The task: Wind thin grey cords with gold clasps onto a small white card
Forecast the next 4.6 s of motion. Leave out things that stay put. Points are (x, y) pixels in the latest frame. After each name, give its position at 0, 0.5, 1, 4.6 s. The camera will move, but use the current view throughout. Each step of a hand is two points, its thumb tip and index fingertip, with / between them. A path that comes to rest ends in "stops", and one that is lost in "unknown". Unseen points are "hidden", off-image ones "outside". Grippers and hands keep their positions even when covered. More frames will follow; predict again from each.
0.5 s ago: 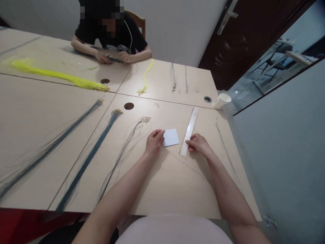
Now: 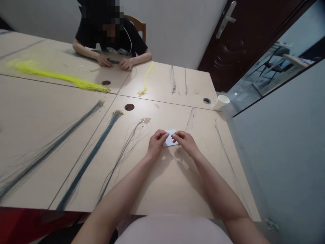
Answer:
thin grey cord with gold clasp: (187, 166) (182, 159) (210, 125) hidden
left hand: (168, 135)/(168, 136) (168, 135)/(168, 135) (165, 129)/(164, 128) unknown
right hand: (174, 135)/(173, 138) (179, 131)/(179, 133) (275, 111)/(273, 112) (159, 125)/(156, 126)

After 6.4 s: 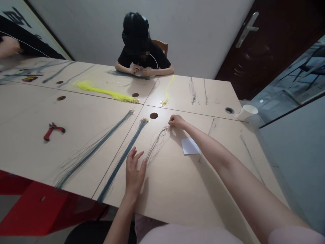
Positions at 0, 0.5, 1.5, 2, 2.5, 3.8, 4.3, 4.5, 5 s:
thin grey cord with gold clasp: (153, 149) (160, 142) hidden hidden (205, 177) (186, 180) stops
left hand: (145, 160)/(144, 153) (156, 173)/(150, 160) (156, 175)/(148, 161) (157, 163)/(147, 149) (182, 128)/(183, 125) (186, 128)/(185, 130) stops
right hand: (170, 124)/(170, 123) (177, 119)/(175, 117) unknown

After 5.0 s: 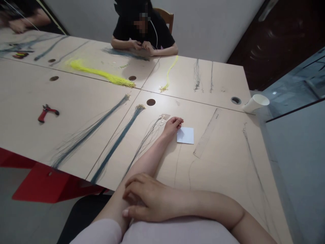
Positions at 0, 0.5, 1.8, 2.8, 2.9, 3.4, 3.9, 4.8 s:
right hand: (122, 225)/(124, 204) (120, 237)/(121, 209) outside/(123, 214) outside/(120, 214) (121, 238)/(122, 208) (121, 238)/(123, 210) (120, 238)/(123, 212) (123, 236)/(121, 214)

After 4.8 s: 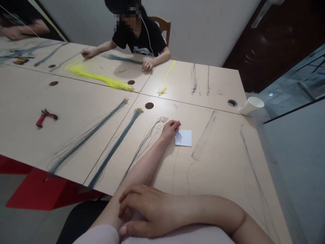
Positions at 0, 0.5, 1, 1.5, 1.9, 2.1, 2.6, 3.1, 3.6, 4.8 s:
thin grey cord with gold clasp: (174, 172) (174, 172) (174, 172) (175, 170) (180, 170) (182, 170) (189, 169) stops
left hand: (180, 121)/(178, 125) (180, 121)/(178, 125) (180, 121)/(178, 125) (180, 121)/(178, 125) (180, 121)/(178, 124) (179, 120)/(178, 124) (184, 124)/(181, 127) stops
right hand: (120, 241)/(118, 220) (120, 238)/(119, 215) (112, 236)/(97, 216) (120, 213)/(115, 189) (149, 169)/(146, 151) (166, 149)/(167, 135) (185, 128)/(185, 128) (187, 128)/(187, 130) stops

